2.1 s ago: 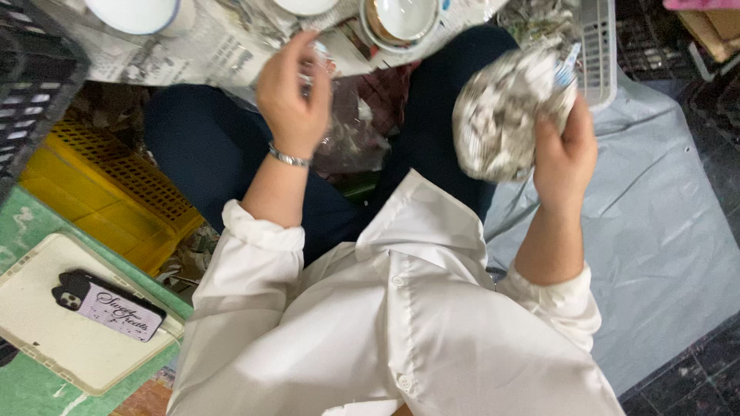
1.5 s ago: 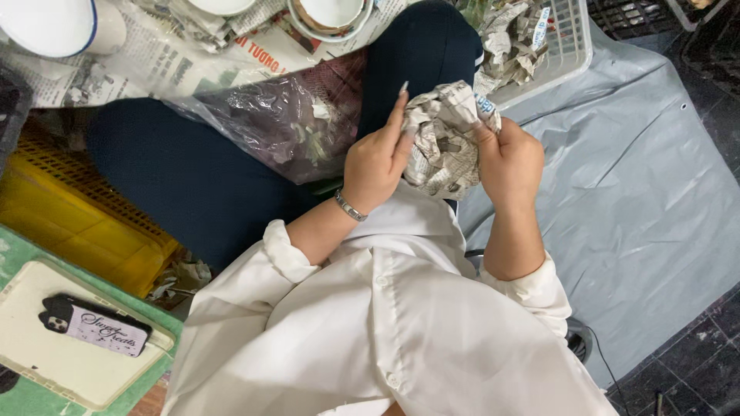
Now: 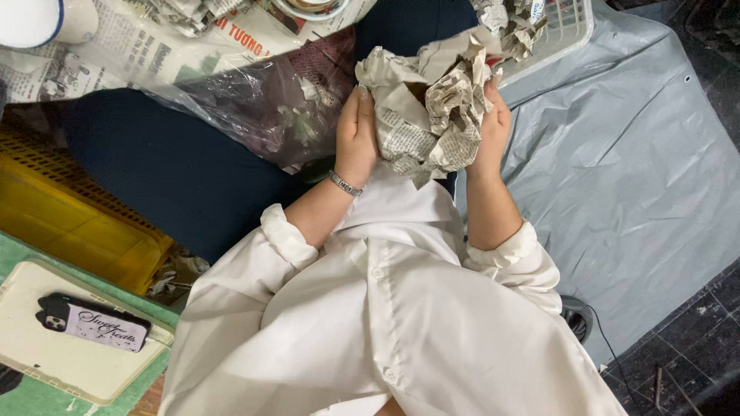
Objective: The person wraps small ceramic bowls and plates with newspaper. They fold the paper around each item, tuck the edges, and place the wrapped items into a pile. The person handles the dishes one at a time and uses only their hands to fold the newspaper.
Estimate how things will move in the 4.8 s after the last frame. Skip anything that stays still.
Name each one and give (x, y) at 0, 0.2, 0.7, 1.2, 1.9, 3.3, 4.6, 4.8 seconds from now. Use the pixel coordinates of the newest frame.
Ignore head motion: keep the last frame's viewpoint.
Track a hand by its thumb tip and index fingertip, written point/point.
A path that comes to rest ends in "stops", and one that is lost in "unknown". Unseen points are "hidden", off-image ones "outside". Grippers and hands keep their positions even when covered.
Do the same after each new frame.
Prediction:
brown ceramic bowl: hidden (424, 98) (414, 97) (428, 126) (409, 134) outside outside outside
crumpled newspaper wrapping sheet: (425, 110) (434, 116) (436, 106) (472, 128) (392, 77) (417, 143) (409, 172) (419, 171)
left hand: (365, 98)/(378, 102) (370, 95)/(373, 76) (412, 163)/(420, 138) (396, 115)/(373, 92) (387, 118)/(384, 78) (399, 150)/(368, 81) (391, 132)/(389, 77) (377, 127)/(361, 83)
right hand: (493, 86)/(467, 85) (495, 89)/(472, 86) (487, 95)/(466, 99) (459, 84)/(469, 71) (413, 123)/(428, 83) outside (426, 170)/(447, 105) (452, 147)/(456, 135)

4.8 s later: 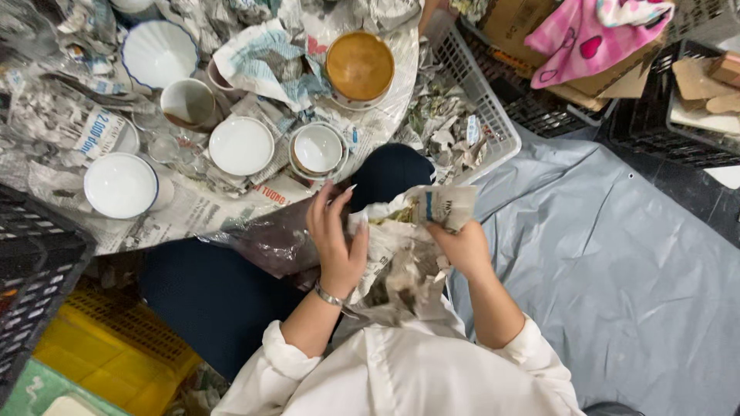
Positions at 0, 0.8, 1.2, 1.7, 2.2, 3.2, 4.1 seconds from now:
crumpled newspaper wrapping sheet: (405, 248) (409, 220) (403, 195) (393, 219) (386, 222) (387, 255) (370, 284)
left hand: (363, 219)/(347, 191) (420, 255)/(402, 216) (416, 212)/(412, 195) (346, 232)/(355, 255) (357, 238)/(335, 214) (355, 220)/(394, 214) (354, 222)/(385, 228)
right hand: (430, 228)/(432, 219) (447, 210)/(488, 179) (414, 256)/(421, 234) (433, 228)/(450, 199) (427, 241)/(434, 212) (434, 268)/(433, 264) (409, 223)/(405, 225)

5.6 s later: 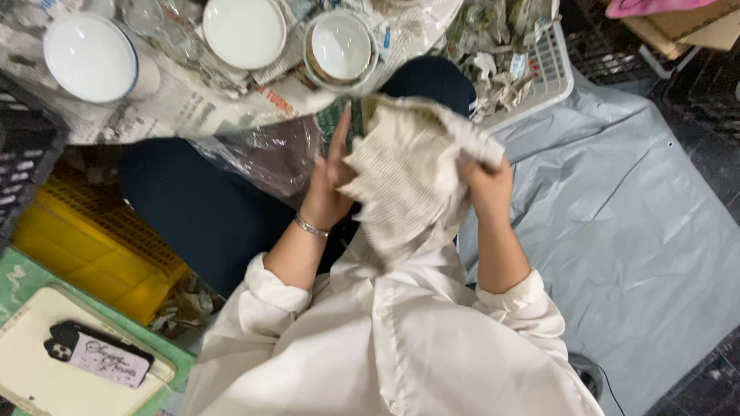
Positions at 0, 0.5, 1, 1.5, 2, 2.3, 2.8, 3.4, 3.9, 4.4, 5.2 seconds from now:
crumpled newspaper wrapping sheet: (414, 171) (403, 151) (399, 160) (395, 182) (408, 167) (407, 161) (406, 155) (410, 158) (407, 165) (411, 142) (396, 149)
left hand: (317, 161)/(350, 113) (409, 190)/(370, 115) (376, 180)/(357, 117) (382, 166)/(381, 172) (351, 138)/(347, 144) (346, 130)/(340, 132) (338, 124)/(331, 129) (362, 178)/(401, 170) (339, 209)/(389, 190) (347, 178)/(355, 170) (338, 167)/(342, 167)
right hand: (460, 159)/(470, 144) (454, 162)/(460, 148) (442, 177)/(420, 141) (457, 199)/(432, 172) (489, 151)/(491, 122) (476, 155)/(497, 127) (469, 150)/(477, 126) (473, 172)/(456, 163) (474, 188)/(455, 169) (485, 176)/(483, 163) (475, 148)/(470, 148)

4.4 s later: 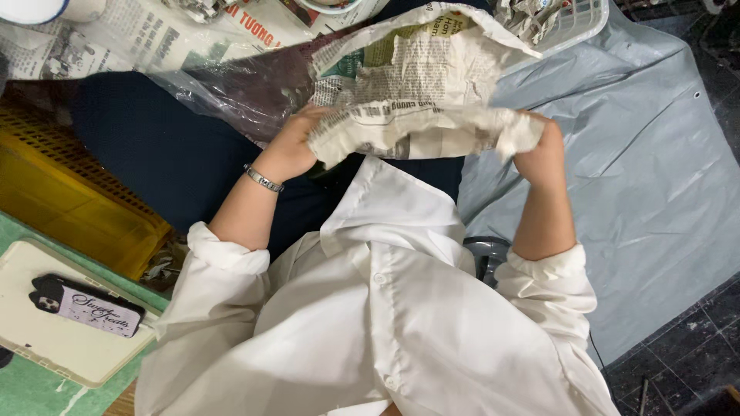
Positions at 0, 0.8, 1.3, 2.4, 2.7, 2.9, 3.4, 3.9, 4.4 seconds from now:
crumpled newspaper wrapping sheet: (419, 92) (400, 101) (407, 102) (417, 106) (440, 85) (421, 82) (455, 95) (415, 111) (414, 102)
left hand: (343, 135)/(352, 125) (332, 123)/(337, 121) (409, 156)/(426, 132) (427, 165)/(408, 80) (440, 141)/(400, 61) (449, 138)/(433, 68) (437, 174)/(436, 99) (434, 158)/(437, 104) (395, 139)/(359, 81)
right hand: (501, 137)/(500, 121) (493, 103)/(487, 102) (481, 122)/(481, 113) (477, 111)/(492, 78) (497, 154)/(494, 135) (451, 168)/(497, 127) (512, 148)/(508, 132) (426, 173)/(414, 147) (411, 198)/(448, 115)

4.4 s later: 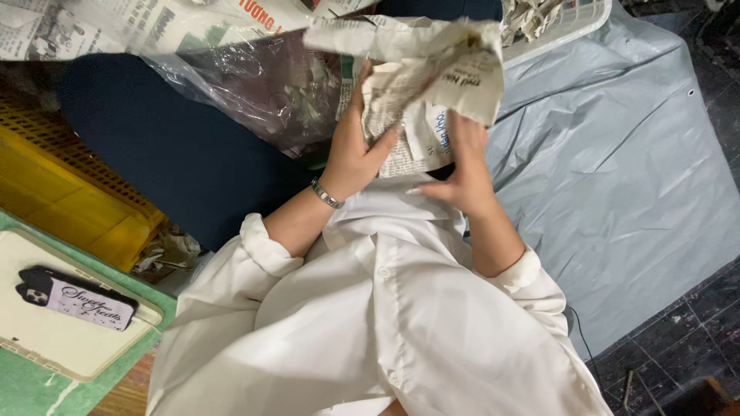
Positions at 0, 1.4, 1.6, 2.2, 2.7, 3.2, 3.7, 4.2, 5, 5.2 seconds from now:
crumpled newspaper wrapping sheet: (416, 92) (451, 137) (454, 127) (428, 99) (443, 124) (439, 139) (447, 115) (452, 141) (454, 121) (465, 118)
left hand: (396, 130)/(362, 70) (399, 161)/(393, 147) (403, 145)/(393, 76) (398, 98)/(394, 43) (411, 137)/(436, 93) (374, 159)/(398, 119) (365, 101)/(360, 55) (410, 130)/(438, 105) (450, 151)/(462, 92) (449, 154)/(462, 91)
right hand: (411, 190)/(451, 106) (542, 104)/(548, 86) (541, 104)/(549, 84) (481, 173)/(471, 164) (501, 101)/(541, 58) (532, 71)/(527, 66) (527, 91)/(545, 71) (538, 87)/(525, 88) (559, 106)/(544, 81) (574, 108)/(541, 85)

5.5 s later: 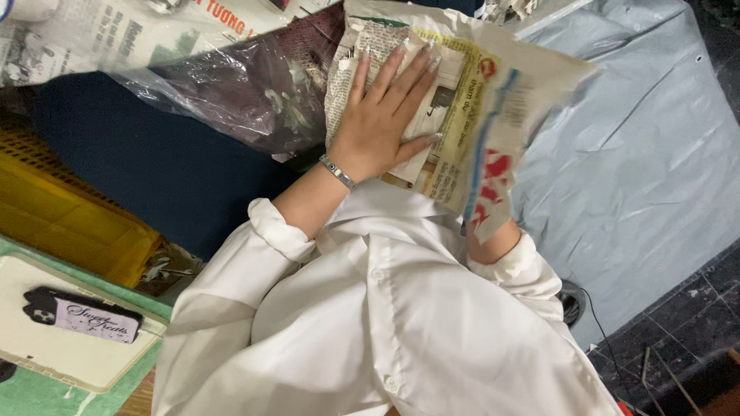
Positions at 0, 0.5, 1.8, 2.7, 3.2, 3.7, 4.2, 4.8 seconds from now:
crumpled newspaper wrapping sheet: (451, 110) (398, 97) (411, 102) (394, 92) (406, 108) (417, 111) (415, 118) (418, 102)
left hand: (438, 138)/(432, 68) (410, 134)/(397, 67) (331, 110)/(338, 112) (314, 95)/(322, 91) (383, 115)/(371, 78) (390, 152)/(377, 90) (378, 146)/(360, 66) (423, 174)/(418, 129)
right hand: (473, 100)/(465, 65) (375, 106)/(385, 56) (472, 103)/(454, 96) (495, 85)/(498, 62) (461, 104)/(458, 83) (460, 110)/(471, 90) (464, 127)/(455, 127) (470, 135)/(453, 125)

